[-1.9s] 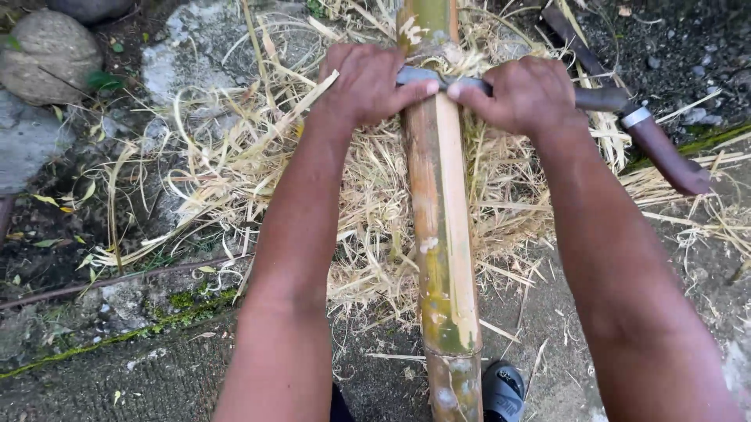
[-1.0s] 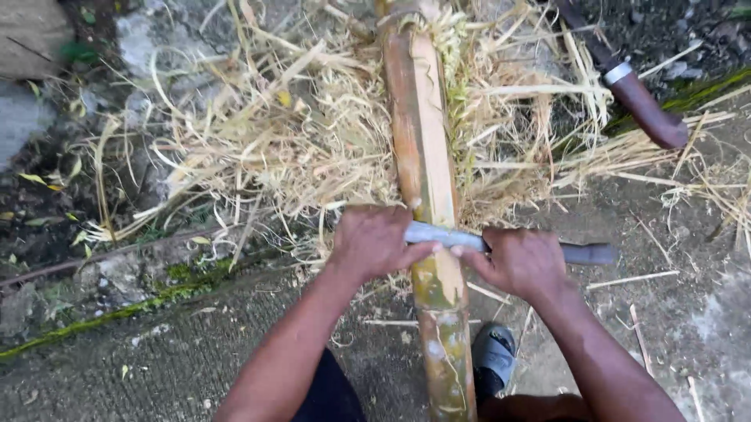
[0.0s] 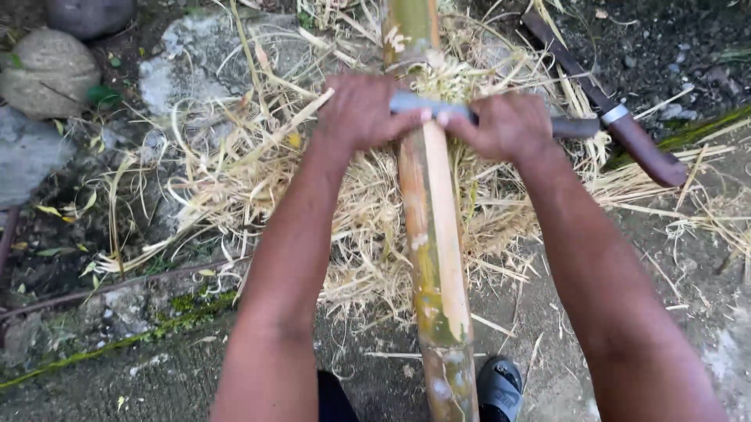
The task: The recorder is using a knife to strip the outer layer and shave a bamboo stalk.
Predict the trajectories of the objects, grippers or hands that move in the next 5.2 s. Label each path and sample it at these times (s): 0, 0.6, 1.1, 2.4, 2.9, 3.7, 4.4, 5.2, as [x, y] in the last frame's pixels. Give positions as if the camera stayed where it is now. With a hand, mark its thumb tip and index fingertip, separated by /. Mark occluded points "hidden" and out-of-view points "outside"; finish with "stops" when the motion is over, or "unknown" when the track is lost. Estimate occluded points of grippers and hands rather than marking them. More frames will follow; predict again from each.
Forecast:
steel knife with dark grey handle: [460, 113] [482, 333] [473, 324] [476, 355] [459, 182] [467, 162] [475, 311] [468, 250]
left hand: [431, 114]/[397, 99] [452, 345]/[407, 321] [446, 333]/[398, 313] [447, 360]/[401, 328] [438, 193]/[391, 170] [440, 169]/[392, 154] [446, 324]/[399, 299] [442, 262]/[392, 236]
right hand: [441, 119]/[477, 130] [470, 347]/[503, 346] [461, 333]/[497, 339] [465, 358]/[497, 361] [443, 192]/[476, 194] [457, 170]/[495, 188] [464, 326]/[501, 334] [456, 259]/[494, 271]

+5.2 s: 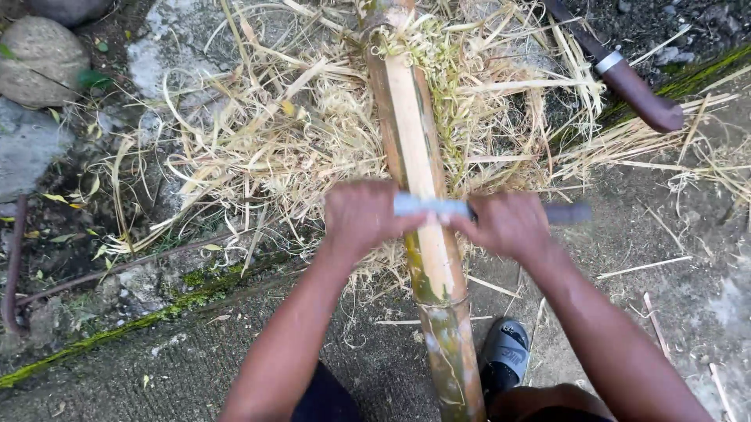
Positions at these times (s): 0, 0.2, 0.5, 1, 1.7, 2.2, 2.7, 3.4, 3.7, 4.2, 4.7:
steel knife with dark grey handle: [458, 209] [478, 302] [467, 237] [453, 180] [448, 153] [439, 141] [480, 308] [479, 222] [472, 193] [459, 275] [436, 199]
left hand: [431, 220]/[382, 200] [450, 311]/[398, 293] [440, 246]/[393, 227] [433, 184]/[375, 184] [421, 162]/[373, 146] [414, 149]/[365, 145] [459, 313]/[409, 300] [452, 259]/[399, 239] [447, 199]/[395, 180] [435, 279]/[388, 263] [413, 212]/[365, 202]
right hand: [446, 219]/[486, 229] [465, 314]/[500, 313] [458, 247]/[494, 255] [443, 188]/[481, 204] [437, 170]/[479, 179] [429, 153]/[468, 165] [472, 326]/[502, 319] [463, 265]/[489, 257] [458, 207]/[487, 209] [449, 283]/[482, 289] [422, 211]/[456, 214]

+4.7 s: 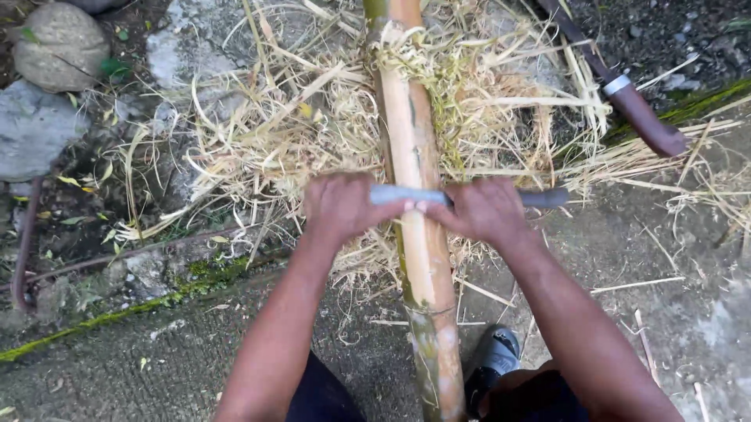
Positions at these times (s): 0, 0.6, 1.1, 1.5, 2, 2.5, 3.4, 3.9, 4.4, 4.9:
steel knife with dark grey handle: [435, 197] [448, 215] [464, 263] [466, 267] [456, 205] [437, 71] [454, 159] [435, 56] [467, 284] [450, 133]
left hand: [412, 209]/[366, 196] [429, 227]/[377, 209] [441, 272]/[388, 258] [437, 277]/[385, 263] [434, 219]/[379, 197] [420, 75]/[363, 69] [424, 169]/[370, 171] [414, 74]/[351, 65] [441, 298]/[392, 281] [432, 144]/[376, 132]
right hand: [421, 208]/[456, 211] [438, 228]/[474, 239] [450, 277]/[490, 278] [455, 280]/[494, 281] [450, 218]/[491, 226] [424, 77]/[469, 91] [434, 170]/[483, 183] [413, 68]/[464, 76] [455, 294]/[491, 295] [442, 146]/[486, 163]

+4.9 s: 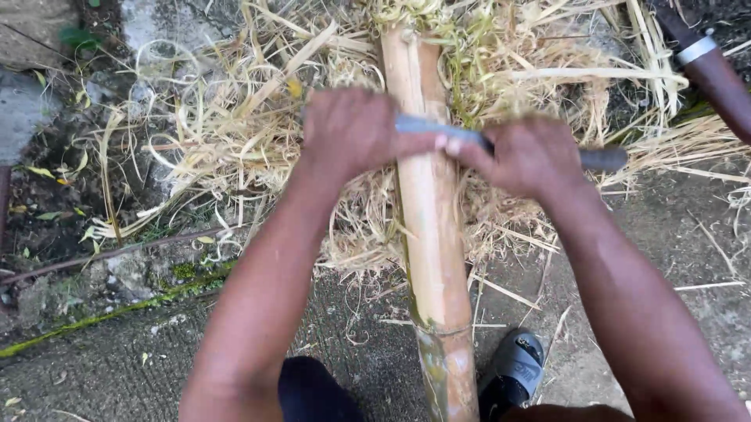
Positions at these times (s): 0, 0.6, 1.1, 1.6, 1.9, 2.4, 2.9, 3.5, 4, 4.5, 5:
steel knife with dark grey handle: [464, 137] [460, 133] [467, 269] [457, 30] [463, 175] [477, 352] [463, 130] [482, 243] [473, 234] [464, 31] [475, 210]
left hand: [440, 151]/[376, 134] [429, 150]/[366, 143] [432, 281]/[374, 256] unknown
right hand: [453, 153]/[504, 172] [433, 149]/[482, 158] [453, 280]/[497, 291] [428, 48]/[483, 58] [439, 190]/[487, 198] [467, 362]/[506, 366] [446, 137]/[493, 155] [460, 256]/[505, 268] [453, 244]/[497, 255] [431, 45]/[486, 51] [454, 226]/[499, 230]

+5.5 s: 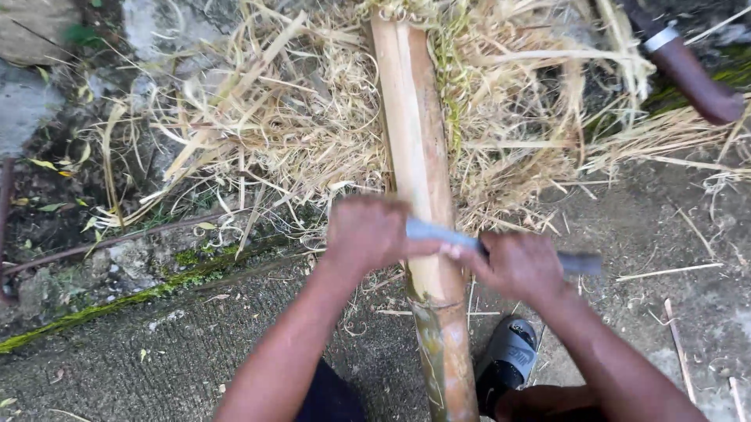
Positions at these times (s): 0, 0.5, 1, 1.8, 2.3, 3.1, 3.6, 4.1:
steel knife with dark grey handle: [464, 243] [457, 37] [461, 213] [452, 172] [470, 193] [459, 162] [453, 143] [452, 287]
left hand: [444, 252]/[387, 227] [433, 40]/[384, 4] [432, 227]/[374, 213] [425, 196]/[371, 185] [435, 209]/[378, 191] unknown
right hand: [457, 255]/[497, 270] [436, 40]/[486, 62] [443, 225]/[488, 238] [430, 188]/[475, 194] [453, 211]/[506, 222] unknown

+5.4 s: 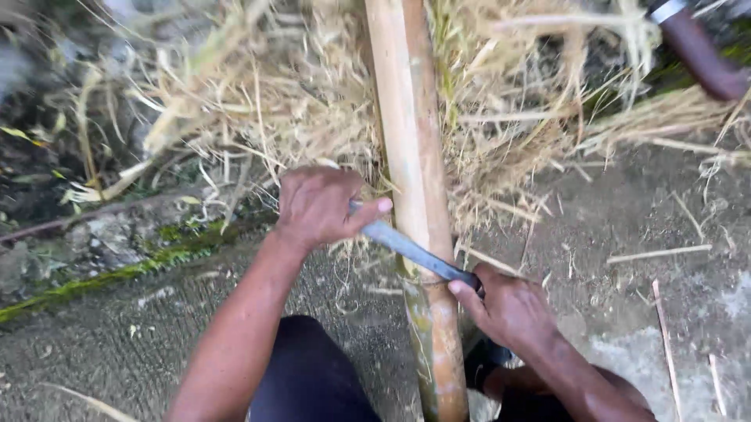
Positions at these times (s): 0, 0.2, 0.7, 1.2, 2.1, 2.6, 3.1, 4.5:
steel knife with dark grey handle: [420, 256] [416, 248] [419, 250] [434, 262] [414, 31] [412, 48] [409, 63] outside
left hand: [389, 207]/[340, 209] [381, 191]/[338, 195] [376, 188]/[339, 200] [393, 216]/[347, 223] unknown
right hand: [454, 287]/[481, 289] [453, 275]/[482, 280] [456, 279]/[488, 285] [464, 281]/[495, 278] [463, 62]/[504, 87] unknown

